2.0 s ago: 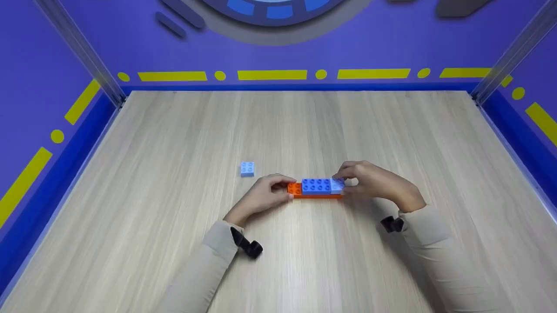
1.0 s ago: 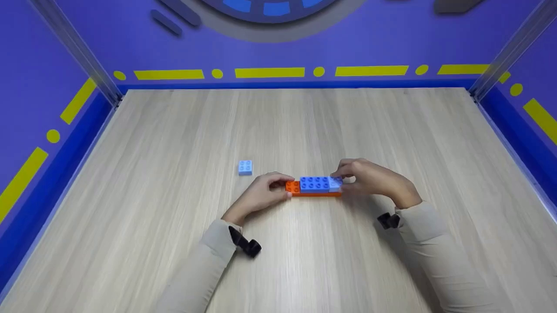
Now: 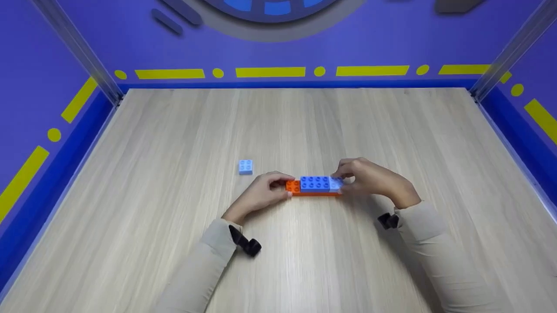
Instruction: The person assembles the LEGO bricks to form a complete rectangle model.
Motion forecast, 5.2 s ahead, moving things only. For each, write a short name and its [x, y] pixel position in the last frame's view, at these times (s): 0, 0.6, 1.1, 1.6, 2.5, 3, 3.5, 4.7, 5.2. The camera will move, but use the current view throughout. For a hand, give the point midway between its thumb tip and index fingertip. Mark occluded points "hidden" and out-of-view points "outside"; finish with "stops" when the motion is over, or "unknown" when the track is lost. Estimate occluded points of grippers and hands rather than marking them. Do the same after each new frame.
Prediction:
small light blue square brick: [245, 166] [245, 166] [245, 166] [245, 166] [246, 167] [246, 167] [249, 170] [265, 173] [274, 177]
left hand: [296, 190] [296, 190] [294, 188] [280, 175] [251, 169] [249, 171] [251, 172] [265, 177] [275, 180]

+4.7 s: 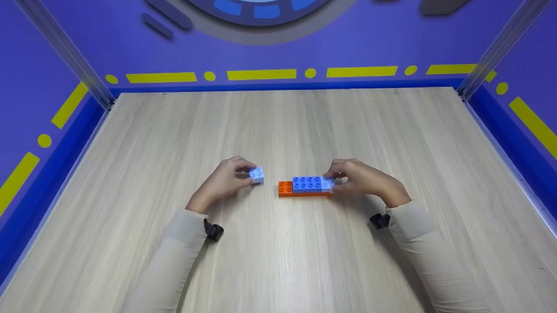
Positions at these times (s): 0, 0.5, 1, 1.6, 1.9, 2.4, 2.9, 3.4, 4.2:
small light blue square brick: [257, 175] [266, 178] [275, 180] [282, 182] stops
left hand: [258, 178] [268, 181] [275, 182] [282, 185] [284, 186] stops

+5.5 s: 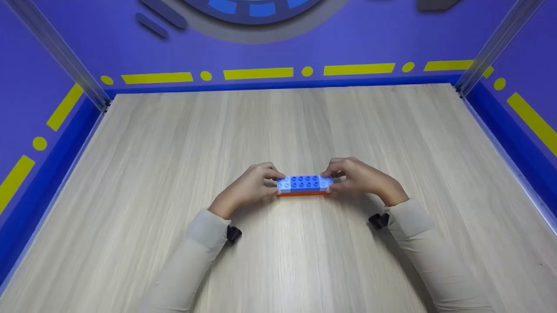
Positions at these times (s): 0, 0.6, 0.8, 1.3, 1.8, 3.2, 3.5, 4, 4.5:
small light blue square brick: [284, 184] [284, 185] [284, 184] [284, 184] [284, 184] [280, 167] [279, 161] [278, 155] [276, 153]
orange and blue brick assembly: [305, 186] [305, 186] [305, 186] [305, 186] [305, 186] [300, 170] [299, 166] [298, 159] [297, 155]
left hand: [286, 187] [286, 188] [285, 188] [285, 188] [285, 188] [280, 168] [279, 164] [277, 162] [275, 160]
right hand: [330, 188] [329, 188] [329, 188] [328, 189] [329, 189] [326, 169] [324, 163] [322, 156] [322, 152]

